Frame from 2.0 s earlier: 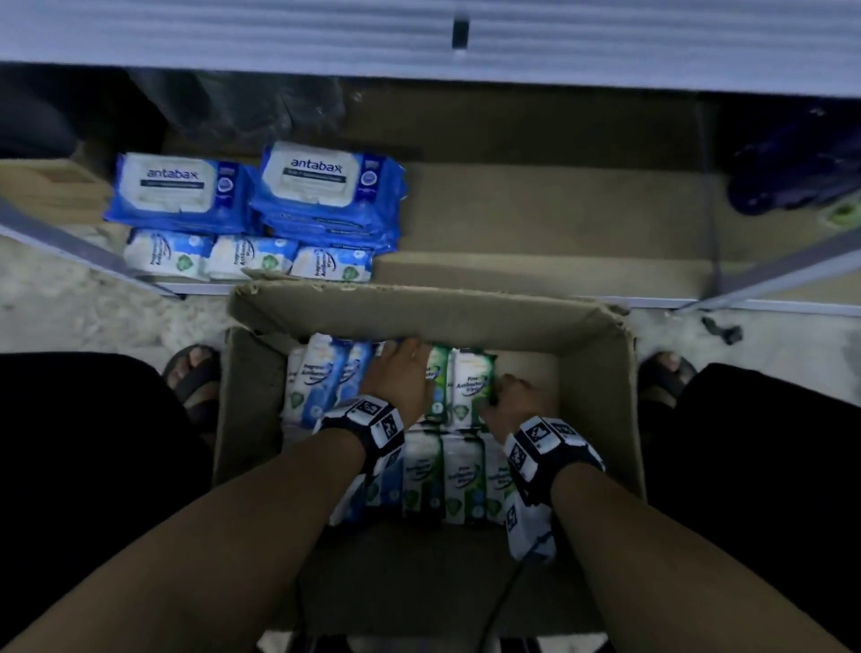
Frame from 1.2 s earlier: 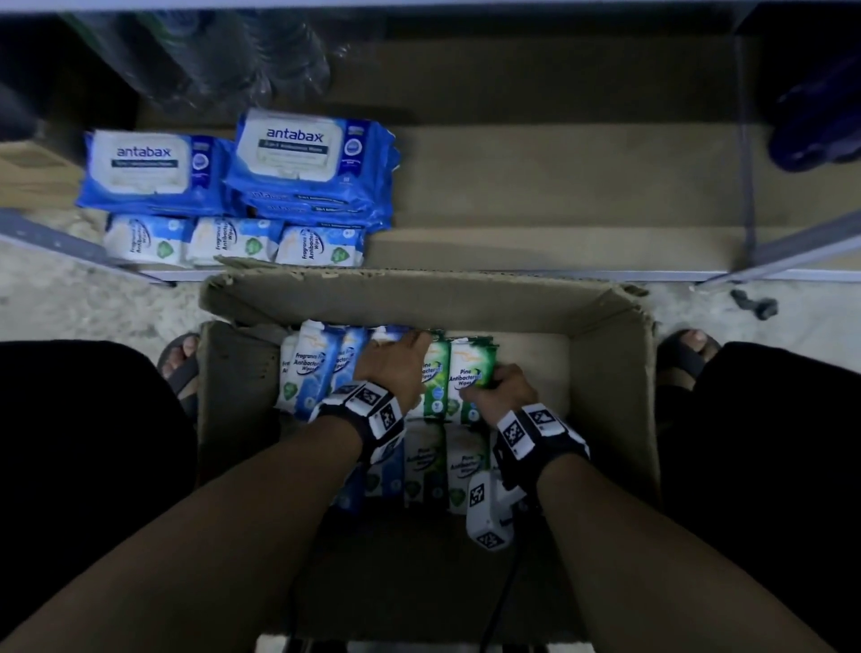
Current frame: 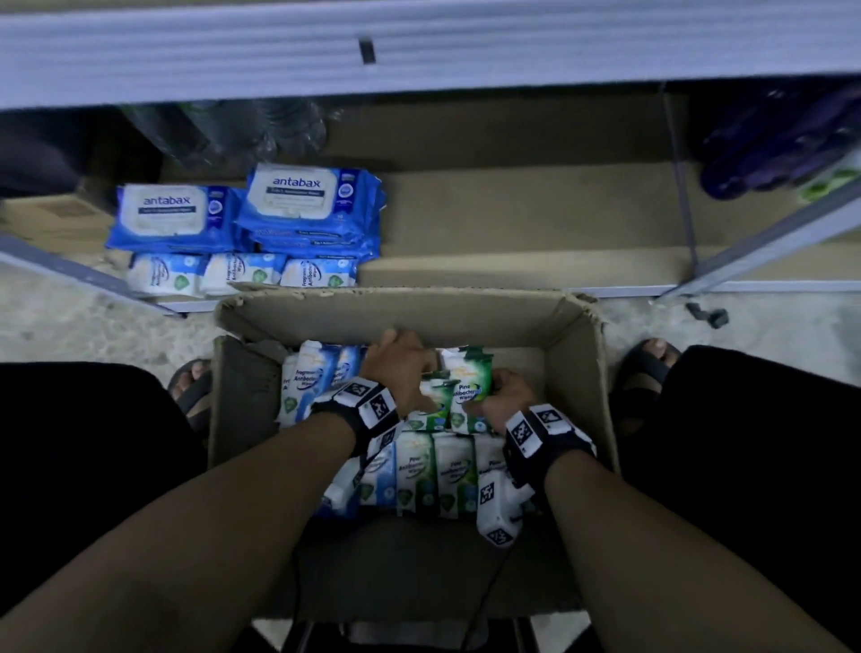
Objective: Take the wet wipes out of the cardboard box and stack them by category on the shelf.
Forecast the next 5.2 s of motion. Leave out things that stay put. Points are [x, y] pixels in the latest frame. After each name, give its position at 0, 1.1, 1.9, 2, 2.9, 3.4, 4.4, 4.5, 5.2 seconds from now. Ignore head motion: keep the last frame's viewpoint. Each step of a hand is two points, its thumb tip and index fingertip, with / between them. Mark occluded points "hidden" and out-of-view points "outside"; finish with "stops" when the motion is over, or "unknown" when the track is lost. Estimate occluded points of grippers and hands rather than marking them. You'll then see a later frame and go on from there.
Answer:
green and white wipe packs: [430, 397] hidden outside outside outside outside outside outside outside
green and white wipe packs: [470, 386] [466, 42] outside outside outside outside outside outside outside
left hand: [440, 403]/[428, 369] outside outside outside outside outside outside outside outside
right hand: [456, 408]/[470, 390] [448, 102]/outside outside outside outside outside outside outside outside

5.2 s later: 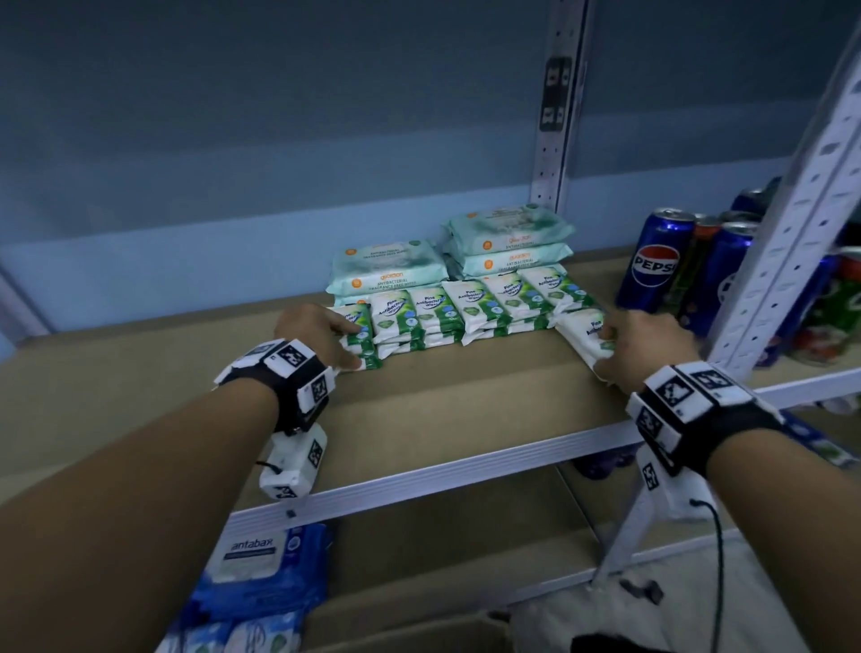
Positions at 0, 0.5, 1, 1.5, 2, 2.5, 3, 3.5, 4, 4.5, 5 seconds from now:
left hand: [361, 366]/[357, 334] [362, 359]/[358, 325] [336, 382]/[334, 341] [322, 545]/[326, 501] outside outside outside outside outside outside outside
right hand: [608, 371]/[608, 346] [597, 361]/[598, 333] [556, 407]/[561, 347] [421, 592]/[422, 568] outside outside outside outside outside outside outside

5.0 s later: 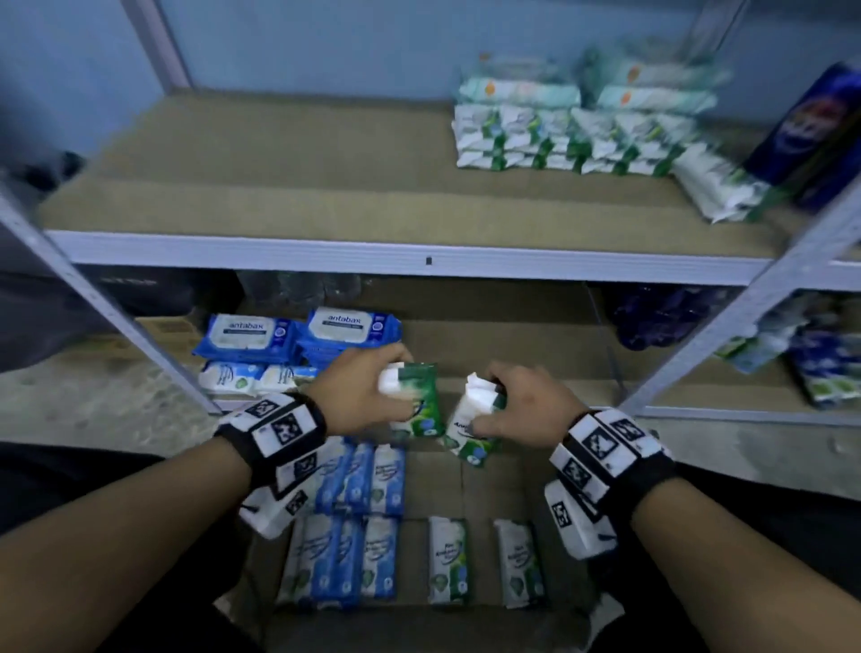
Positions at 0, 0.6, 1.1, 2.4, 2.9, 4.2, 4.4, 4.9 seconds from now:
green and white wipe packs: [414, 399] [385, 197] [394, 201] [403, 201] [432, 190] [630, 202] [632, 197] [625, 189]
green and white wipe packs: [474, 419] [485, 209] [474, 213] [457, 201] [485, 191] [673, 187] stops
left hand: [416, 415]/[411, 382] [386, 174]/[363, 162] [393, 160]/[387, 171] [394, 191]/[393, 166] [437, 229]/[434, 185] [621, 212]/[634, 184] [634, 218]/[634, 180] [646, 234]/[629, 169]
right hand: [469, 433]/[483, 404] [479, 203]/[503, 163] [474, 172]/[492, 172] [459, 178]/[474, 156] [470, 217]/[489, 179] [703, 207]/[689, 195] [708, 198]/[687, 190] [666, 219]/[684, 163]

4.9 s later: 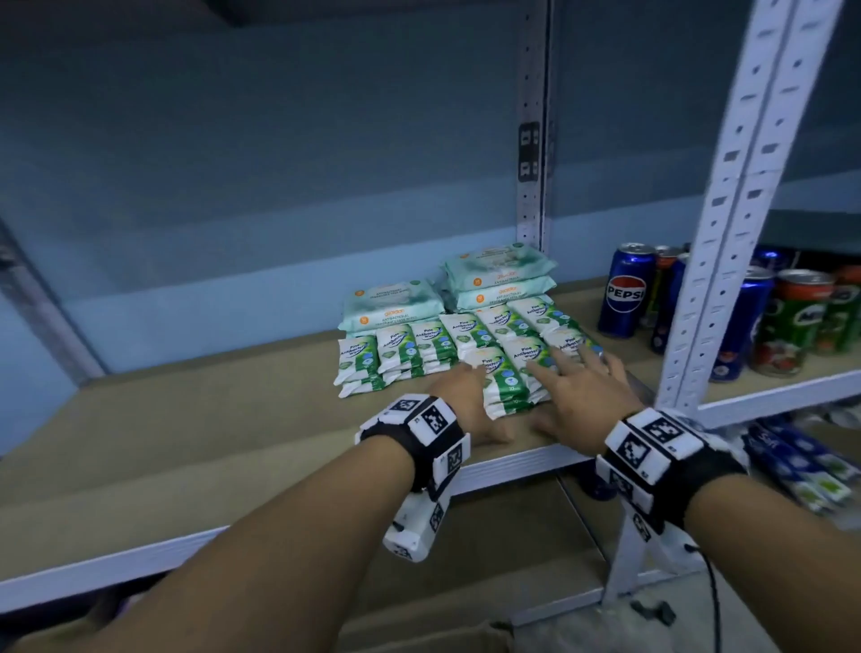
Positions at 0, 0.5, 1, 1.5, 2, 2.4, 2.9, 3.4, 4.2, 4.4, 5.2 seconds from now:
green and white wipe packs: hidden hidden outside outside outside outside outside outside [188, 514] [195, 474] [196, 478]
green and white wipe packs: hidden hidden outside outside outside outside outside outside [266, 487] [280, 465] [284, 461]
left hand: [514, 433]/[486, 369] [438, 544]/[440, 517] outside outside outside outside outside outside [228, 468]/[243, 478] [220, 437]/[238, 448] [232, 449]/[221, 435]
right hand: [526, 414]/[526, 359] [455, 557]/[454, 526] outside outside outside outside outside outside [313, 452]/[324, 435] [316, 425]/[336, 408] [343, 430]/[345, 416]

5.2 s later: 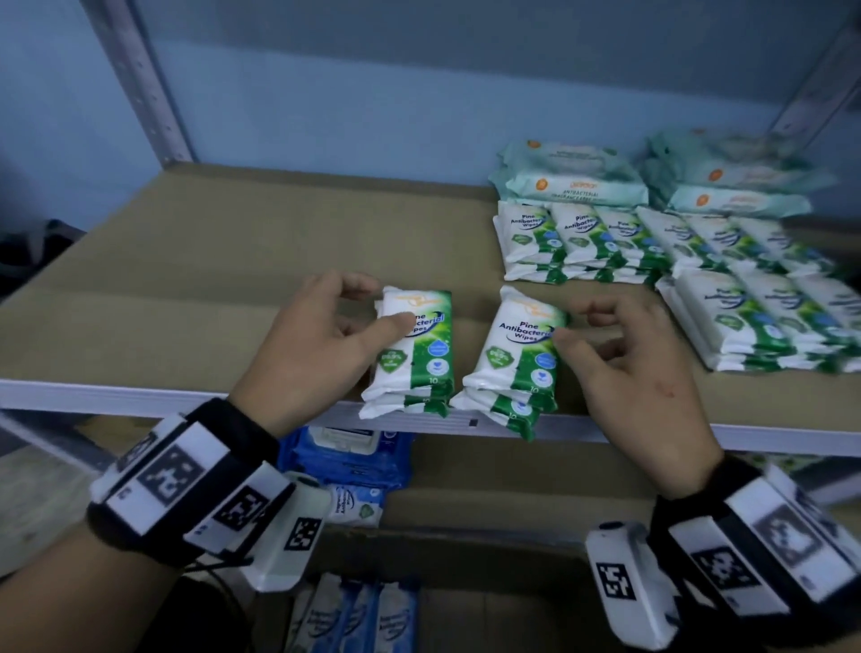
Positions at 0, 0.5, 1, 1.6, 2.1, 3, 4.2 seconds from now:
green and white wipe packs: [410, 351] [410, 351] [453, 342] [576, 345] [593, 309] [591, 297] [598, 296]
green and white wipe packs: [514, 359] [508, 360] [519, 351] [628, 349] [638, 314] [641, 307] [663, 305]
open cardboard box: [430, 596] [430, 596] [430, 596] [430, 596] [430, 596] [430, 596] outside
left hand: [412, 313]/[388, 287] [409, 348]/[395, 313] [467, 348]/[437, 314] [621, 408]/[596, 342] [634, 368]/[606, 306] [644, 355]/[636, 286] outside/[279, 577]
right hand: [557, 331]/[563, 314] [525, 358]/[547, 347] [539, 354]/[546, 340] [670, 410]/[663, 356] [708, 347]/[679, 317] [718, 376]/[701, 313] outside/[627, 622]

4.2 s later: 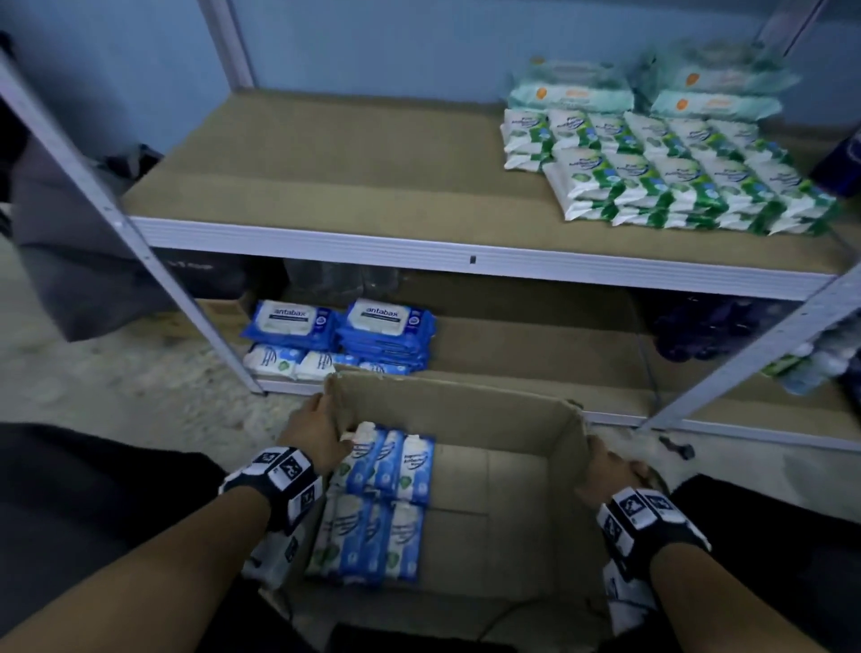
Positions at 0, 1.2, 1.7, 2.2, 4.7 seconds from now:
open cardboard box: [451, 512] [375, 512] [377, 509] [378, 508] [364, 447]
stack of blue antabax wipe packs: [385, 331] [385, 331] [385, 331] [385, 331] [378, 311]
left hand: [353, 438]/[333, 394] [229, 507]/[231, 497] [240, 506]/[238, 473] [241, 478]/[230, 453] [366, 307]/[347, 293]
right hand: [574, 477]/[593, 441] [483, 436]/[492, 392] [480, 435]/[486, 406] [472, 427]/[476, 393] [380, 311]/[390, 308]

